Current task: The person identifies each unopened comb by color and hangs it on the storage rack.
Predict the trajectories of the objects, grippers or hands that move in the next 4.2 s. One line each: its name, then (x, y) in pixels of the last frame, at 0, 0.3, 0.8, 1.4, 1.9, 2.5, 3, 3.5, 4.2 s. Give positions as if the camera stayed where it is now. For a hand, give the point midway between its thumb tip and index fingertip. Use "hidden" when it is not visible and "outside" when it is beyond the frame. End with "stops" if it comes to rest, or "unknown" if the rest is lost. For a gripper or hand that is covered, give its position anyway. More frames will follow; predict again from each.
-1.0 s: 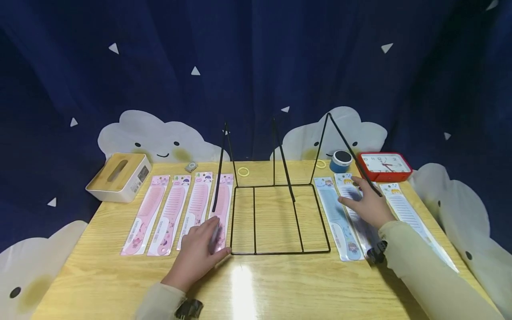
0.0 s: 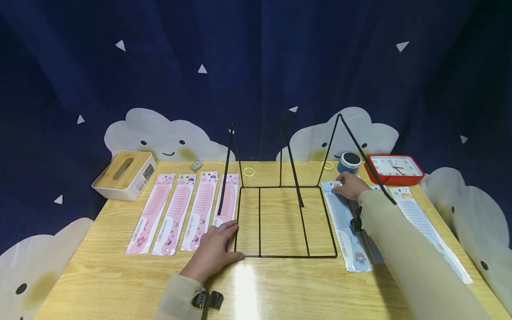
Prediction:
packaged blue fine-tooth comb: (344, 226) (345, 225) (332, 235) (299, 261) (290, 207) (282, 162) (278, 132) stops
packaged blue wide-tooth comb: (370, 226) (370, 226) (370, 226) (370, 226) (370, 226) (370, 226) (370, 226) (362, 221) (348, 223)
right hand: (337, 185) (341, 183) (334, 179) (312, 208) (301, 162) (294, 121) (348, 166) (355, 188) (349, 161)

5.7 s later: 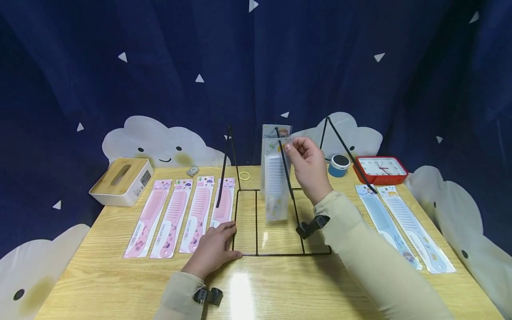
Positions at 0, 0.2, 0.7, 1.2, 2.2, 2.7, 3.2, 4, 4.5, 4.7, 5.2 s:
packaged blue wide-tooth comb: (276, 180) (276, 179) (275, 147) stops
packaged blue fine-tooth comb: (386, 226) (386, 226) (386, 226) (364, 192) (340, 224) (306, 252) (296, 239) (280, 188) (276, 183) stops
packaged blue wide-tooth comb: (414, 228) (414, 228) (414, 228) (414, 228) (414, 228) (414, 228) (414, 228) (414, 228) (414, 228) (414, 228) (386, 193)
right hand: (290, 147) (290, 145) (328, 157) (366, 187) (334, 173) (303, 205) (298, 191) (290, 154) (326, 172) (355, 176) (391, 192)

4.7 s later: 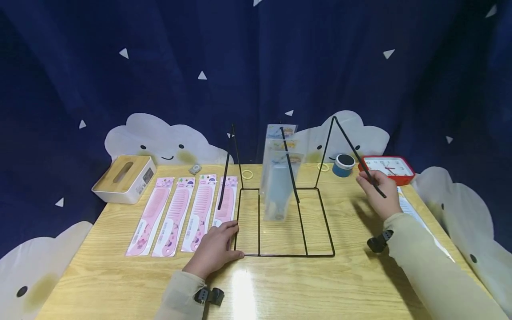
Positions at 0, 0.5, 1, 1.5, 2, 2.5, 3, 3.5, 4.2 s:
packaged blue wide-tooth comb: (422, 225) (392, 194) (385, 208) (358, 235) (310, 261) (299, 240) (286, 208) (282, 199) (282, 202)
right hand: (360, 176) (397, 193) (393, 194) (356, 185) (312, 208) (303, 191) (299, 173) (305, 176) (318, 228)

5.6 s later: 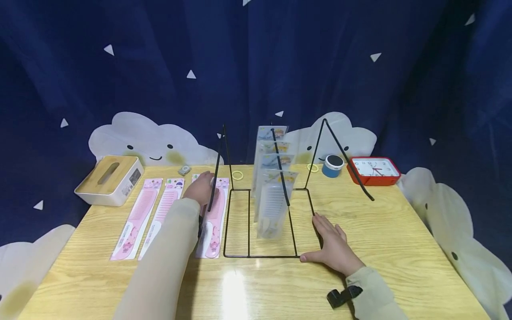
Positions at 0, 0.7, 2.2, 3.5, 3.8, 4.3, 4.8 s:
packaged pink fine-tooth comb: (214, 218) (215, 225) (225, 270) (224, 166) stops
packaged pink wide-tooth comb: (195, 178) (195, 178) (195, 178) (195, 178) (195, 178) (195, 178) (207, 250)
left hand: (218, 182) (220, 190) (210, 214) (225, 134) (211, 142) (203, 184) (205, 201)

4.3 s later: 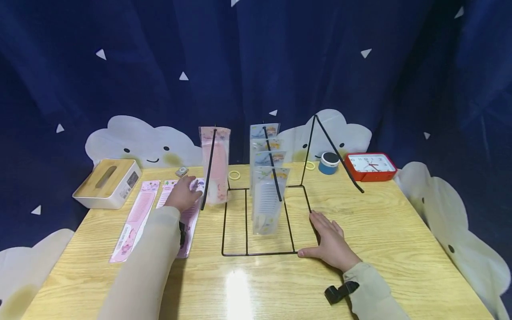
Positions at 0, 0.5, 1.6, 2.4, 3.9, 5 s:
packaged pink wide-tooth comb: (189, 220) (197, 247) (206, 265) (211, 249) (222, 177) (222, 177)
packaged pink wide-tooth comb: (166, 195) (166, 195) (166, 195) (166, 195) (166, 195) (175, 229)
left hand: (200, 184) (202, 201) (207, 212) (204, 205) (192, 152) (183, 201)

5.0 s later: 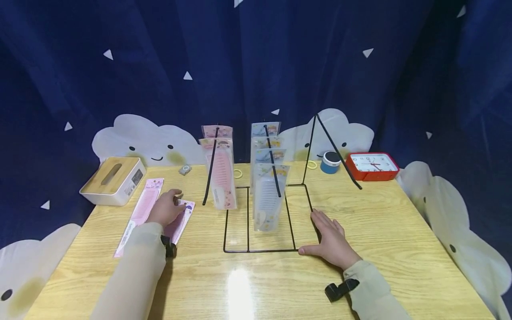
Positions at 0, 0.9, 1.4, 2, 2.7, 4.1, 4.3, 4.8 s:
packaged pink wide-tooth comb: (178, 225) (192, 250) (204, 247) (216, 210) (220, 188) stops
packaged pink fine-tooth comb: (138, 216) (138, 216) (138, 216) (138, 216) (138, 216) (153, 223) (153, 227) (157, 247)
left hand: (186, 199) (196, 205) (200, 199) (208, 171) (203, 151) (159, 208) (163, 216) (174, 211)

